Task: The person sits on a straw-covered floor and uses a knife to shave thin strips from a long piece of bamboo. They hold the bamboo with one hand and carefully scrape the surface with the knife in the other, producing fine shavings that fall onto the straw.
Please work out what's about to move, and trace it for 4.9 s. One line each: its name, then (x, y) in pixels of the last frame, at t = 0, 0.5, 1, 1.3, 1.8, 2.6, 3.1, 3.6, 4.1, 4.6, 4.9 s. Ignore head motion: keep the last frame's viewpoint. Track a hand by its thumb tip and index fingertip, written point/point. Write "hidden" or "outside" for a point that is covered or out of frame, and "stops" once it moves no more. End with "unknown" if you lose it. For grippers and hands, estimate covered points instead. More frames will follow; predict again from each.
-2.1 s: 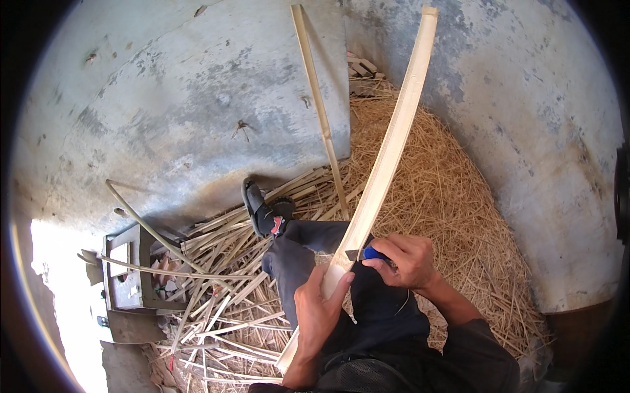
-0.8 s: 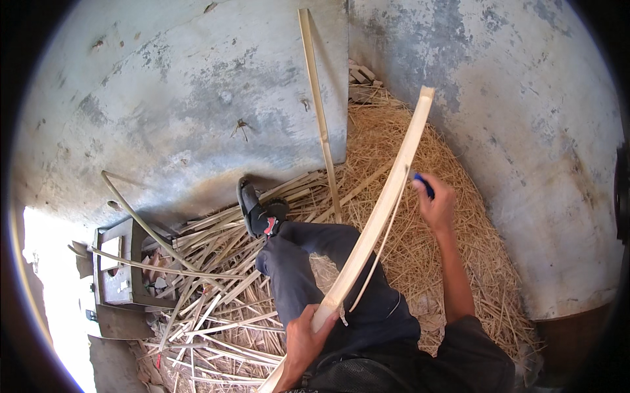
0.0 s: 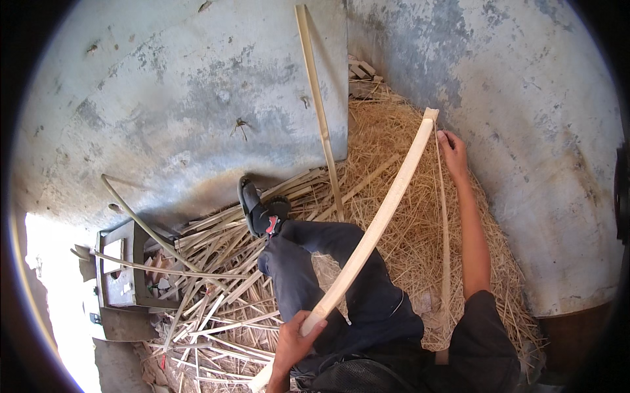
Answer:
long wide bamboo slat: (358, 258) (340, 252) (312, 237) (298, 222) (306, 220) (308, 231) (260, 218) (294, 200) (331, 181) (328, 172) (334, 166)
blue utility knife: (446, 140) (444, 137) (426, 154) (430, 158) (424, 133) (429, 133) (454, 142) (419, 230) (406, 291) (414, 296) (415, 297)
thin bamboo shaving: (445, 226) (395, 245) (410, 239) (373, 224) (367, 218) hidden hidden hidden hidden hidden hidden
left hand: (325, 322)/(315, 318) (298, 317)/(290, 311) (267, 306)/(256, 300) (258, 298)/(244, 292) (257, 301)/(244, 295) (253, 307)/(240, 299) (237, 302)/(225, 298) (264, 290)/(255, 284) (300, 275)/(291, 269) (302, 268)/(295, 265) (308, 266)/(311, 266)
right hand: (439, 131)/(435, 134) (437, 133)/(435, 135) (416, 153)/(419, 153) (423, 135)/(411, 138) (406, 119)/(402, 112) (415, 135)/(412, 140) (441, 151)/(443, 157) (405, 239)/(408, 236) (391, 305)/(394, 292) (404, 310)/(401, 303) (407, 310)/(404, 305)

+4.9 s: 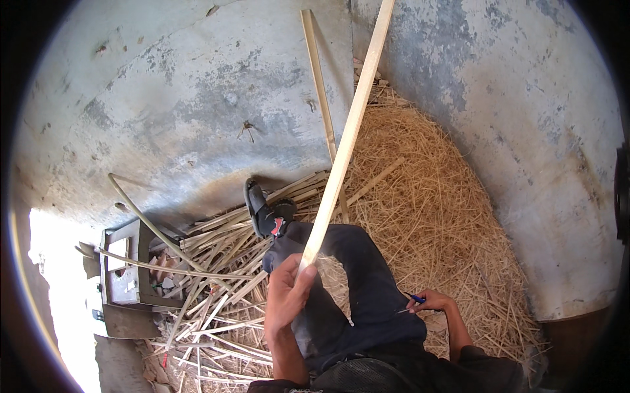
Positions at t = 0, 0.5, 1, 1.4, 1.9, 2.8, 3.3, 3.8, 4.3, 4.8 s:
long wide bamboo slat: (340, 167) (357, 164) (385, 176) (380, 173) (375, 174) (367, 211) (361, 183) (373, 181) (375, 181) (375, 215)
blue utility knife: (418, 300) (461, 242) (389, 259) (374, 259) (371, 255) (442, 181) (370, 266) (367, 263) (369, 262) (396, 229)
left hand: (313, 265)/(316, 266) (326, 256)/(341, 263) (359, 266)/(355, 258) (360, 265)/(351, 257) (355, 262)/(346, 261) (342, 290)/(336, 295) (350, 275)/(335, 274) (352, 269)/(339, 272) (348, 272)/(338, 277) (347, 292)/(338, 292)
right hand: (410, 312)/(408, 308) (453, 240)/(460, 234) (377, 271)/(378, 245) (365, 269)/(368, 246) (362, 264)/(368, 243) (433, 179)/(435, 173) (360, 274)/(367, 258) (356, 272)/(364, 255) (360, 270)/(368, 253) (385, 233)/(394, 223)

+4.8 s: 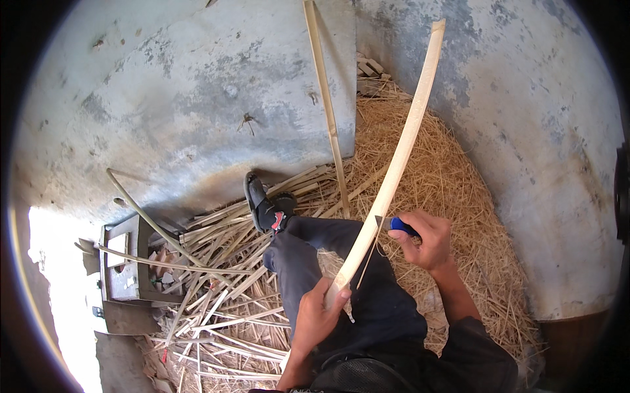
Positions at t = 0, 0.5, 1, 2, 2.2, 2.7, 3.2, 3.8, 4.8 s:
long wide bamboo slat: (378, 211) (386, 207) (386, 200) (369, 230) (360, 235) (361, 245) (357, 248) (353, 252) (390, 213)
blue utility knife: (400, 226) (400, 231) (393, 236) (420, 181) (414, 168) (434, 128) (430, 136) (445, 187) (419, 200)
thin bamboo shaving: (368, 257) (378, 257) (372, 259) (376, 253) (369, 250) (373, 144) (373, 165) hidden hidden
left hand: (348, 290)/(339, 290) (354, 273)/(352, 267) (356, 277)/(349, 271) (337, 305)/(329, 301) (328, 309)/(323, 305) (323, 321)/(317, 317) (322, 315)/(315, 311) (311, 314)/(300, 308) (347, 291)/(332, 278)
right hand: (388, 231)/(398, 220) (387, 237)/(396, 224) (383, 242)/(393, 228) (409, 183)/(416, 175) (407, 167)/(413, 160) (426, 124)/(430, 123) (423, 133)/(428, 133) (441, 184)/(444, 186) (427, 177)/(407, 162)

